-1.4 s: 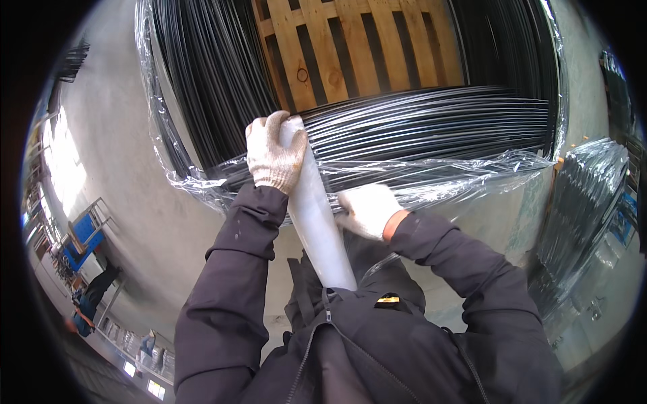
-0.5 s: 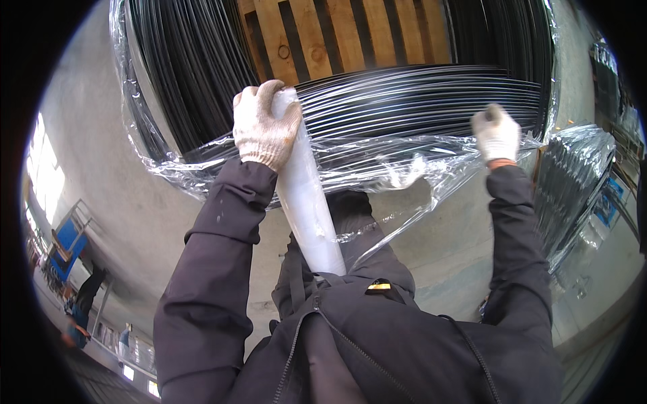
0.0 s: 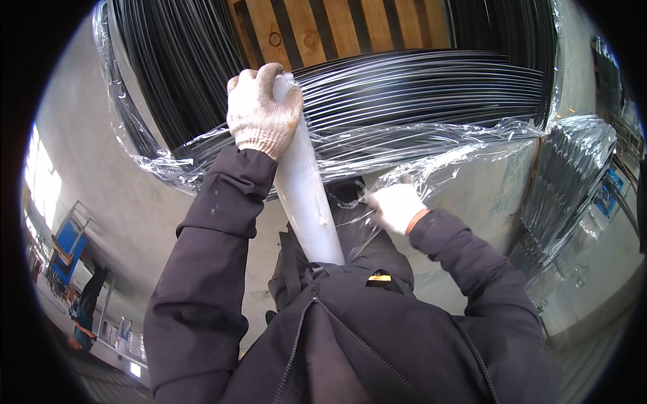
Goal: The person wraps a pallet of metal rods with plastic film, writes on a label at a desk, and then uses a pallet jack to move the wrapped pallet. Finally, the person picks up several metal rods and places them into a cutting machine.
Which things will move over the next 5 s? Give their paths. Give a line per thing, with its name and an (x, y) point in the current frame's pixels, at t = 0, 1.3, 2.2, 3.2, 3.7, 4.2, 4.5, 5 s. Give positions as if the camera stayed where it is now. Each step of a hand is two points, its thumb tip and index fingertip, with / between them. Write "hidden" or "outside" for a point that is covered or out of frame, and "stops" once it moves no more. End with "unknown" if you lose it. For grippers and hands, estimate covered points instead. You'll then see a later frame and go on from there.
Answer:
roll of stretch film: (303, 182) (305, 178) (316, 187) (316, 214) (488, 237) (557, 224) (585, 192) (602, 131)
left hand: (293, 91)/(278, 71) (290, 92)/(279, 71) (289, 87)/(277, 72) (297, 122)/(276, 128) (571, 334)/(605, 268) (584, 210)/(580, 202) (603, 161)/(598, 164) (607, 108)/(602, 111)
right hand: (374, 212)/(375, 209) (349, 249)/(356, 245) (290, 98)/(301, 68) (320, 246)/(320, 216) (457, 286)/(456, 255) (539, 253)/(534, 219) (557, 242)/(563, 212) (595, 186)/(593, 166)

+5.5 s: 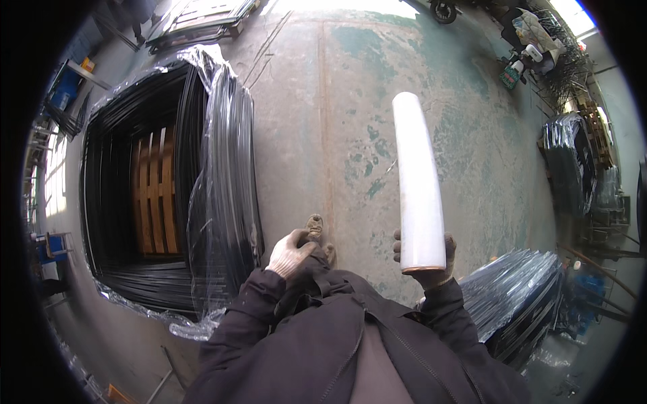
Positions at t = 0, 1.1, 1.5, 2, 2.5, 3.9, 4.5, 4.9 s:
roll of stretch film: (420, 182) (507, 78) (507, 39) (506, 26) (508, 10) (498, 1) outside outside
left hand: (312, 245)/(306, 233) (400, 58)/(392, 59) (420, 27)/(413, 29) (453, 1)/(449, 3) outside outside outside outside
right hand: (455, 234)/(402, 224) (506, 97)/(495, 100) (507, 56)/(502, 63) (507, 38)/(502, 44) (509, 19)/(505, 23) (499, 7)/(501, 11) (493, 3)/(492, 4) (493, 3)/(492, 3)

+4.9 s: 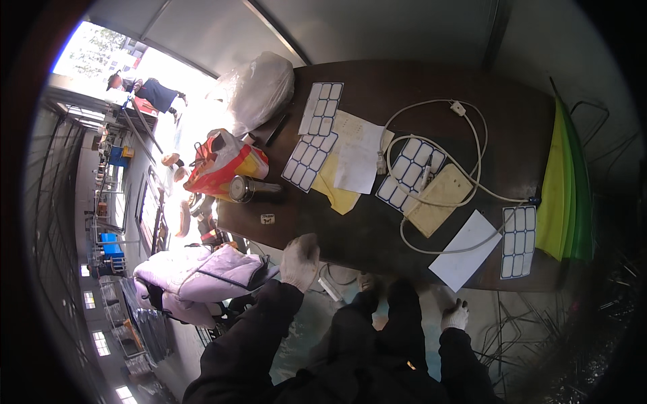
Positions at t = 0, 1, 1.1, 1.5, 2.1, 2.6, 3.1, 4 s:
partly used sheet of blue-bordered labels: (321, 109) (328, 110) (327, 115) (322, 173) stops
black marker pen: (276, 129) (276, 129) (276, 129) (276, 129) (329, 183) (354, 228) (323, 221) (325, 166)
black marker cap: hidden hidden hidden hidden hidden (367, 216) (387, 157) (362, 142)
left hand: (315, 247)/(313, 237) (309, 233)/(304, 225) (310, 232)/(304, 224) (313, 234)/(305, 224) (307, 226)/(302, 222) (347, 243)/(350, 238) (322, 236)/(318, 232) (326, 202)/(318, 185)
right hand: (449, 310)/(460, 300) (338, 106)/(346, 85) (332, 109)/(342, 96) (332, 133)/(339, 117) (327, 169)/(332, 166) (355, 205)/(358, 213) (369, 170)/(377, 167) (316, 174)/(313, 162)

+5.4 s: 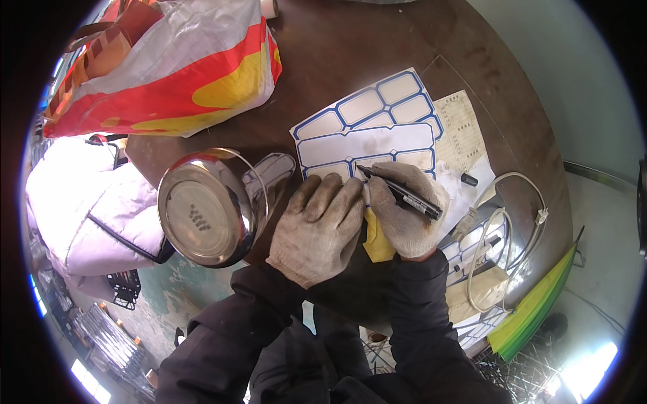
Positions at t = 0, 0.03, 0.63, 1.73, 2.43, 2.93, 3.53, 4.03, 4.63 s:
black marker pen: (400, 192) (400, 192) (403, 189) (414, 190) (416, 194) (417, 191) (421, 193) (427, 192) (431, 191)
left hand: (352, 231)/(360, 197) (352, 230)/(360, 197) (351, 231)/(362, 199) (351, 229)/(361, 197) (350, 228)/(360, 199) (353, 227)/(359, 199) (352, 228)/(359, 198) (351, 228)/(359, 199) (339, 227)/(349, 200)
right hand: (375, 183)/(378, 170) (375, 182)/(378, 170) (377, 179)/(382, 166) (386, 177)/(391, 166) (391, 176)/(395, 168) (393, 173)/(397, 166) (398, 175)/(400, 169) (401, 173)/(404, 168) (404, 173)/(409, 165)

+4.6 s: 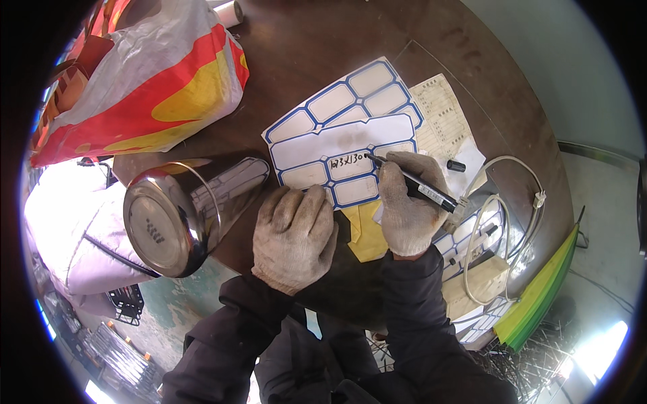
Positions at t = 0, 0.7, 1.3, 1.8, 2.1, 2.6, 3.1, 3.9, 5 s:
black marker pen: (414, 183) (395, 194) (386, 194) (395, 196) (390, 196) (397, 194) (400, 192) (474, 194) outside
left hand: (324, 228)/(329, 200) (328, 228)/(330, 200) (328, 230)/(330, 201) (329, 230)/(329, 199) (328, 228)/(330, 202) (328, 228)/(330, 200) (326, 228)/(330, 199) (323, 223)/(327, 200) outside/(352, 355)
right hand: (384, 167)/(389, 158) (367, 181)/(370, 171) (362, 182)/(364, 172) (369, 181)/(372, 173) (365, 182)/(368, 174) (370, 179)/(373, 173) (373, 175)/(376, 170) (460, 172)/(466, 148) outside/(435, 399)

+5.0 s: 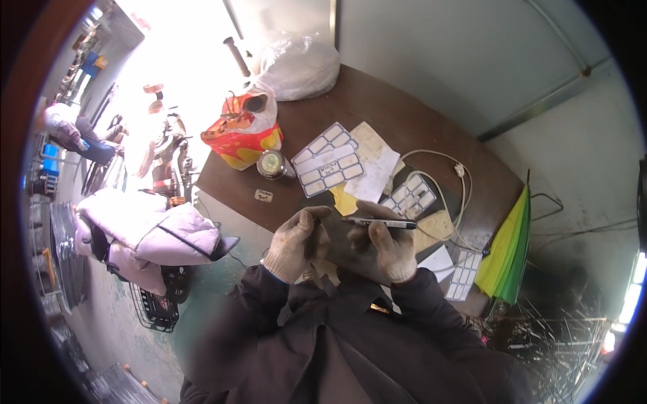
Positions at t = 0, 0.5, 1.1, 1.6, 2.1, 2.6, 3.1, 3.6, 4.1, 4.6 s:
partly used sheet of blue-bordered labels: (330, 171) (330, 171) (330, 171) (327, 171) (355, 199) (294, 221) (288, 234) (290, 243) (295, 245) (302, 228)
black marker pen: (382, 222) (363, 199) (350, 161) (330, 119) stops
blue-bordered label with handwriting: (329, 170) (329, 170) (329, 170) (327, 175) (357, 202) (308, 222) (308, 234) (308, 240) (319, 237) (330, 235)
left hand: (308, 213)/(330, 216) (310, 206)/(332, 211) (325, 217)/(323, 212) (286, 256)/(288, 254) (300, 235)/(287, 217) (281, 220)/(287, 216) (283, 242)/(287, 228) (289, 247)/(299, 243) (301, 252)/(303, 245) (295, 239)/(301, 237)
right hand: (368, 225)/(357, 205) (349, 202)/(336, 203) (342, 158)/(342, 171) (344, 156)/(357, 149) (354, 174)/(343, 170) (308, 230)/(313, 207) (305, 252)/(306, 229) (308, 259)/(312, 245) (311, 260)/(315, 250) (322, 240)/(325, 236)

